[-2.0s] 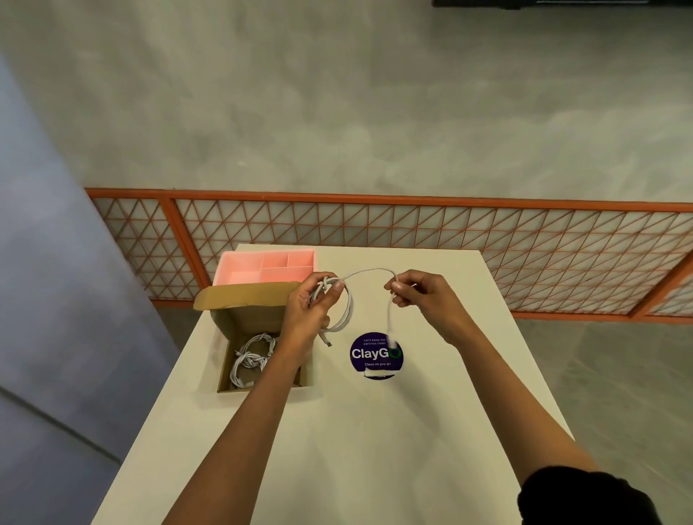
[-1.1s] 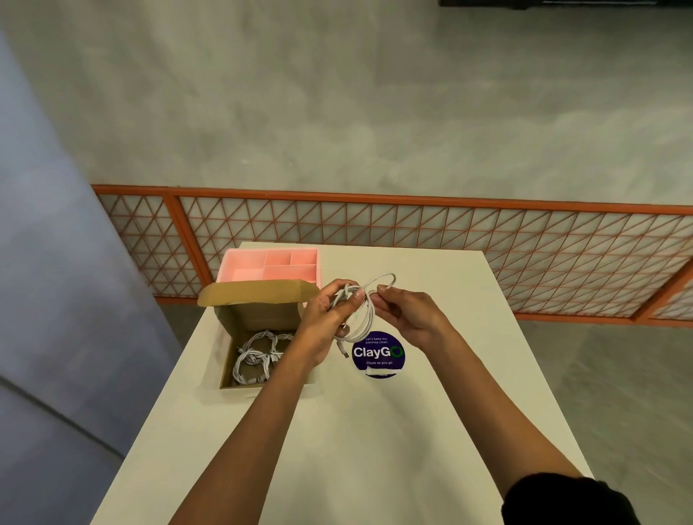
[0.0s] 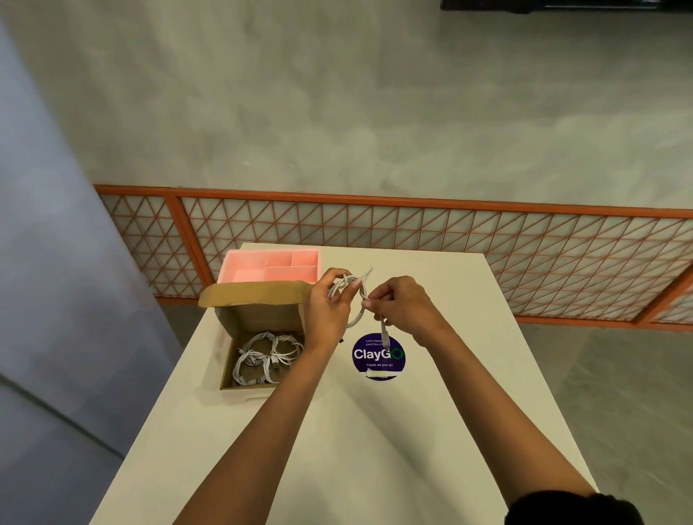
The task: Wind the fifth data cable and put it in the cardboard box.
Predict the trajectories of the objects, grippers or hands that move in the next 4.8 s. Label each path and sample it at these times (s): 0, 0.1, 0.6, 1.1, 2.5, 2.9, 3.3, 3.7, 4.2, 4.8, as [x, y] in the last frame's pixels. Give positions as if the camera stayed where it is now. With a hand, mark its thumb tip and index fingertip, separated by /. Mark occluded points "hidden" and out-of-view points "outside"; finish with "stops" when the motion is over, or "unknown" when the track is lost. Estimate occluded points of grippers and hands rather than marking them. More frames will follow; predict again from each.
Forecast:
coiled white data cable: [350, 298] [348, 297] [342, 300] [338, 301] [357, 316] [363, 313] [361, 313] [356, 310] [357, 312] [346, 310]
left hand: [358, 279]/[354, 279] [354, 278]/[351, 279] [345, 287]/[348, 279] [342, 278]/[337, 282] [373, 303]/[372, 293] [377, 296]/[374, 290] [374, 295]/[373, 290] [366, 288]/[359, 286] [360, 291]/[363, 290] [347, 286]/[345, 286]
right hand: [362, 301]/[367, 303] [360, 307]/[365, 310] [360, 305]/[343, 310] [384, 295]/[367, 301] [415, 272]/[399, 272] [410, 282]/[397, 281] [381, 301]/[382, 296] [365, 311]/[366, 306] [370, 302]/[370, 301] [375, 300]/[372, 305]

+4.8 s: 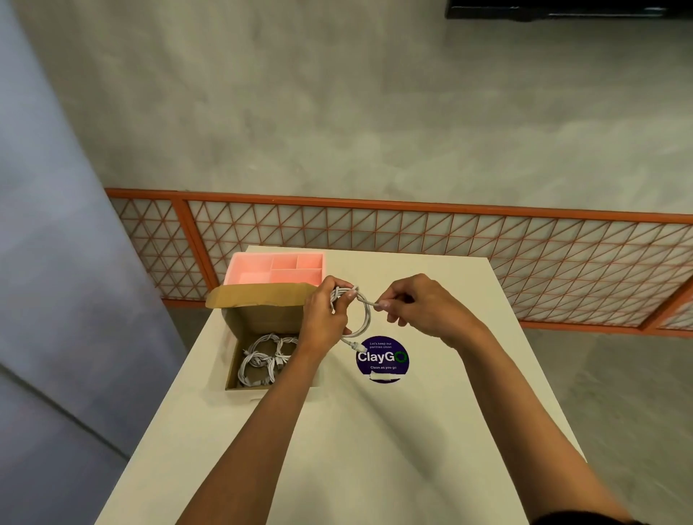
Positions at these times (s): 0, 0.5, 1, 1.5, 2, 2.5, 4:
coiled white data cable: [351, 312] [352, 317] [355, 315] [352, 301] [357, 303] [355, 306] [356, 296]
left hand: [352, 288]/[350, 288] [354, 292]/[363, 291] [371, 306]/[373, 294] [370, 286]/[367, 278] [373, 288]/[371, 278] [369, 293]/[366, 283] [369, 282]/[364, 273]
right hand: [380, 301]/[376, 307] [392, 303]/[386, 309] [401, 289]/[391, 299] [390, 297]/[385, 289] [384, 290]/[376, 289] [362, 307]/[361, 309] [386, 310]/[377, 308]

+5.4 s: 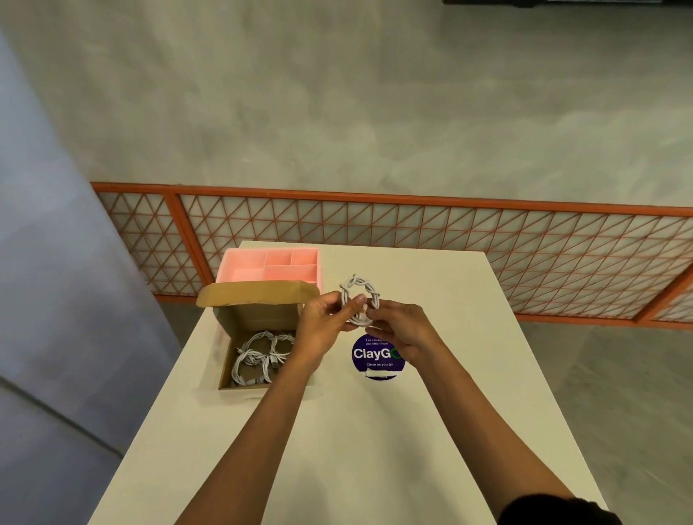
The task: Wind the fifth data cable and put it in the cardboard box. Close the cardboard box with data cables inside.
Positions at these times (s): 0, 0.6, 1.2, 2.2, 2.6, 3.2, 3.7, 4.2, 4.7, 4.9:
coiled white data cable: [360, 301] [351, 299] [351, 304] [276, 364] [270, 347] [268, 346] [268, 346] [268, 346] hidden hidden
brown cardboard box: [261, 339] [261, 339] [261, 339] [261, 339] [261, 339] [261, 339] [253, 334] [257, 343] [259, 353] [260, 354]
left hand: [362, 298]/[363, 299] [340, 293]/[353, 296] [333, 288]/[351, 300] [257, 364]/[260, 356] [259, 356]/[258, 339] [230, 347]/[227, 340] [217, 306]/[181, 287] [211, 329]/[211, 314] [220, 376]/[219, 368] [221, 376]/[222, 358]
right hand: [366, 313]/[363, 307] [370, 295]/[363, 295] [370, 304]/[366, 297] [300, 372]/[292, 366] [292, 355]/[285, 346] [310, 345]/[312, 338] [291, 305]/[328, 279] [302, 329]/[304, 300] [291, 377]/[293, 344] [292, 375]/[295, 344]

